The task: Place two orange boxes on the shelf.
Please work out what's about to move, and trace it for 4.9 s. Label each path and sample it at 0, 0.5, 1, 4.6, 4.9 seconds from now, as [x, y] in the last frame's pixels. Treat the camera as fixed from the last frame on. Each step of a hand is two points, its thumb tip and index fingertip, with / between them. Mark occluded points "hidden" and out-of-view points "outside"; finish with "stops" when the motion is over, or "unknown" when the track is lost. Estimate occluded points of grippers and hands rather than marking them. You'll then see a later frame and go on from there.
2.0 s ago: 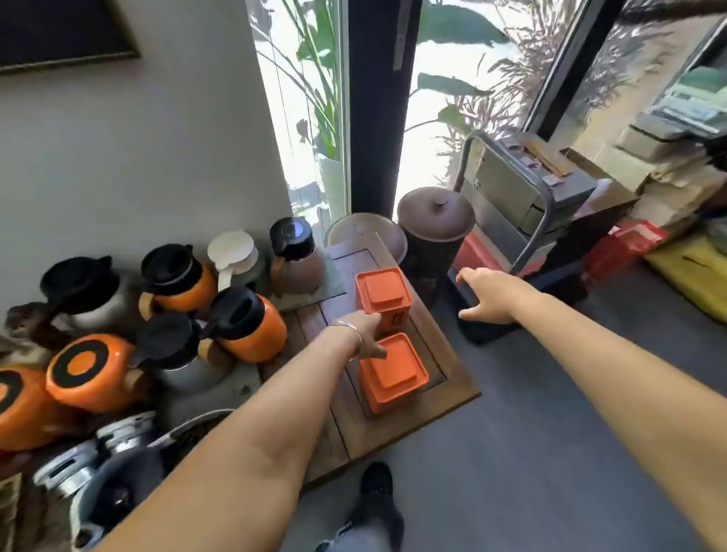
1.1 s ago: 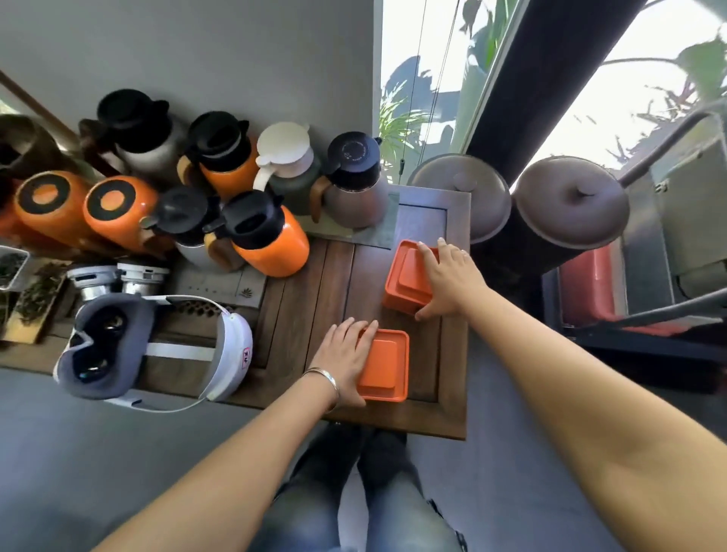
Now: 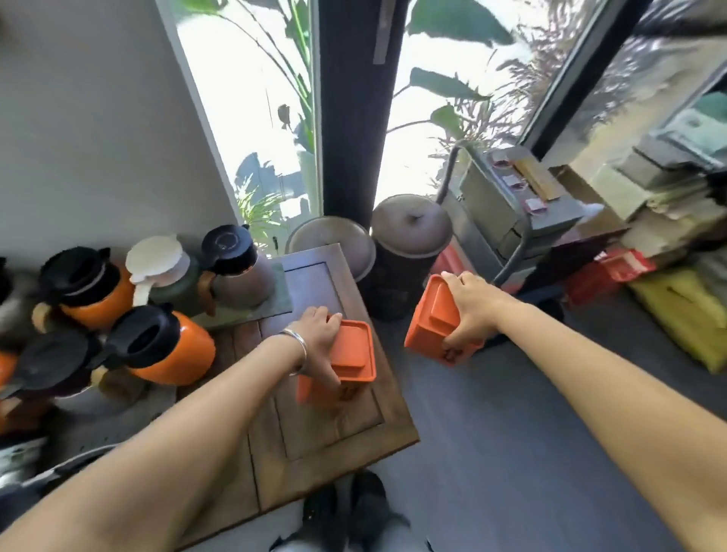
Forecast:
orange tin box: [338, 364] [541, 307] outside hidden hidden
orange tin box: [441, 322] outside outside hidden hidden
left hand: [342, 385]/[342, 314] [569, 330]/[583, 267] outside unknown
right hand: [439, 351]/[439, 273] outside unknown

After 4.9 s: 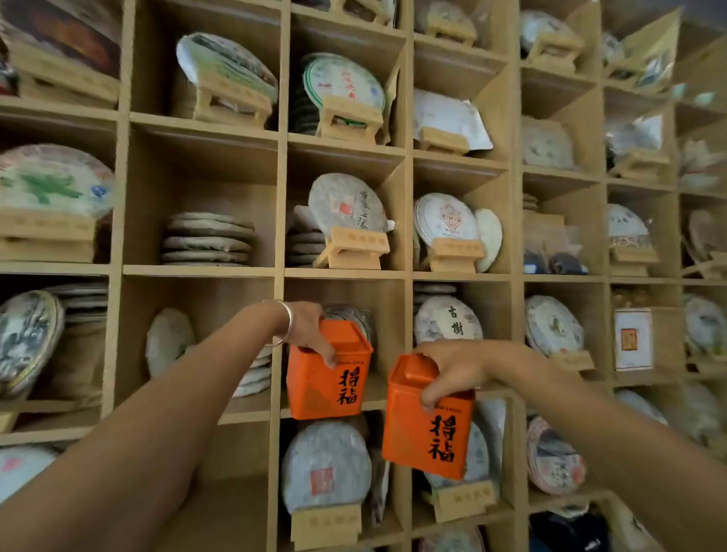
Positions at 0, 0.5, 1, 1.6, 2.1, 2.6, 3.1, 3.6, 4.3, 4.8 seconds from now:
orange tin box: [428, 417] [410, 394] [392, 384] [379, 374] stops
left hand: [339, 373]/[329, 332] [348, 370]/[332, 345] [323, 367]/[311, 357] [320, 366]/[335, 339] [329, 367]/[339, 339] [326, 372]/[333, 339] [326, 371]/[334, 339] [328, 370]/[335, 339] [330, 370]/[335, 341] [322, 348]/[323, 327]
right hand: [423, 410]/[410, 369] [406, 388]/[390, 359] [389, 377]/[375, 356] [373, 371]/[358, 348] [368, 370]/[360, 348] [378, 364]/[365, 337] [380, 361]/[365, 338] [383, 361]/[367, 339] [384, 362]/[366, 340] [363, 349]/[355, 326]

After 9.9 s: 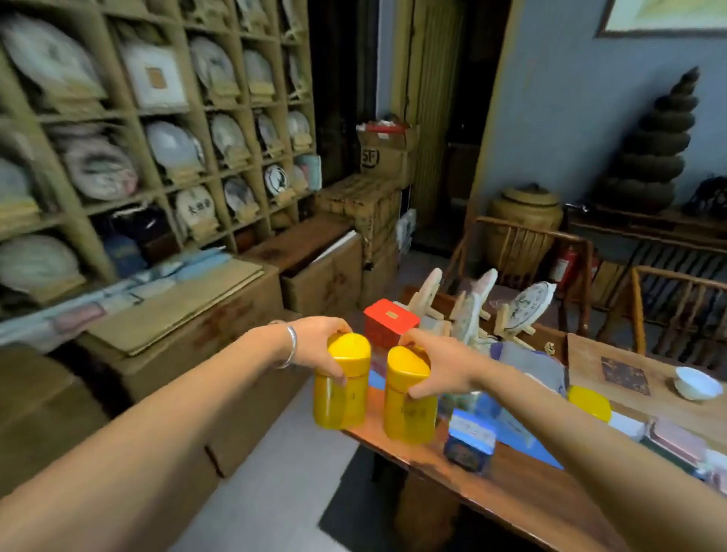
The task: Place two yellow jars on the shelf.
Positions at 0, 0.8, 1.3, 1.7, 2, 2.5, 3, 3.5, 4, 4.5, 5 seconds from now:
yellow jar: [342, 382] outside outside outside outside outside outside outside outside outside outside
yellow jar: [409, 395] outside outside outside outside outside outside outside outside outside outside
left hand: [346, 381]/[351, 336] outside outside outside outside outside outside outside outside outside outside
right hand: [406, 390]/[399, 345] outside outside outside outside outside outside outside outside outside outside

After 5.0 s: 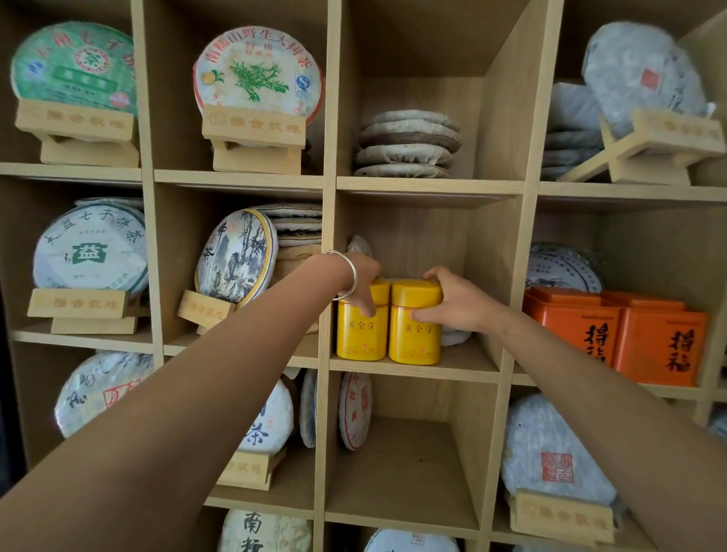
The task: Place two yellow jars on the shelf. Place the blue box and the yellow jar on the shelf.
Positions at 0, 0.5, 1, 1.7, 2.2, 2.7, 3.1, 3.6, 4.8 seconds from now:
left hand: [372, 315]/[367, 286] [385, 301]/[375, 264] [478, 287]/[492, 258] unknown
right hand: [408, 312]/[420, 277] [406, 304]/[428, 267] [497, 309]/[505, 279] unknown

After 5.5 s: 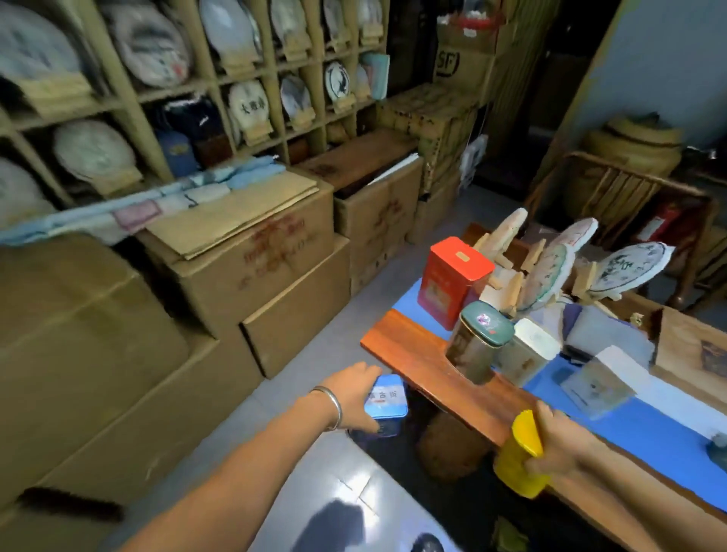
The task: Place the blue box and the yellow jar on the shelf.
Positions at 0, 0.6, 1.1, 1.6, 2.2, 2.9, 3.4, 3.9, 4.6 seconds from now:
yellow jar: [524, 455] [201, 373] outside outside outside outside outside stops
blue tin box: [385, 404] [38, 451] outside outside outside outside outside outside outside
left hand: [381, 427]/[379, 382] [43, 472]/[16, 435] outside outside outside outside outside outside outside
right hand: [520, 465]/[533, 408] [194, 392]/[190, 323] outside outside outside outside outside outside outside

